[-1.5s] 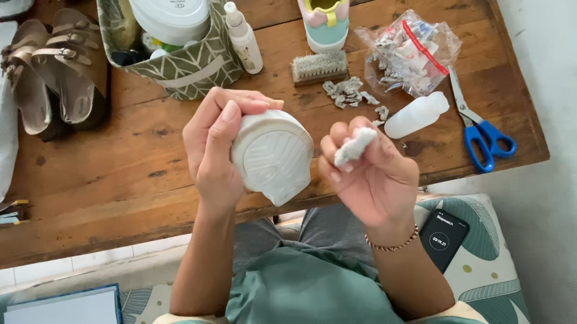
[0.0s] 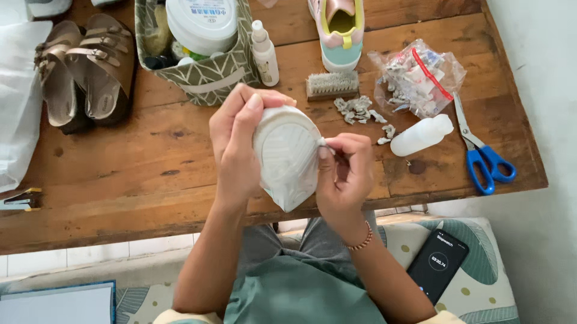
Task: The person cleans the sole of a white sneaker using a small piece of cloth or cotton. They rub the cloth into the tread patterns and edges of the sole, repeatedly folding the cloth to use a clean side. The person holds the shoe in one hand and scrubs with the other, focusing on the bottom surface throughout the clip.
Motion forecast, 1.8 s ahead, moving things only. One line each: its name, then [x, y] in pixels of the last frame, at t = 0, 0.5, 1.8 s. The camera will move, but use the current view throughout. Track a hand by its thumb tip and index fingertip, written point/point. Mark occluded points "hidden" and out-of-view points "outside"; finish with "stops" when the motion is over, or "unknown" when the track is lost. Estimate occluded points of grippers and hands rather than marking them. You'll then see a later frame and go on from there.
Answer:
small sneaker with white sole: [287, 157] [289, 157] [276, 144]
small white wad of cloth: [323, 143] [318, 144] [313, 129]
left hand: [256, 100]/[283, 109] [256, 106]/[281, 116] [232, 85]/[256, 97]
right hand: [326, 150]/[328, 144] [324, 150]/[321, 156] [317, 134]/[315, 130]

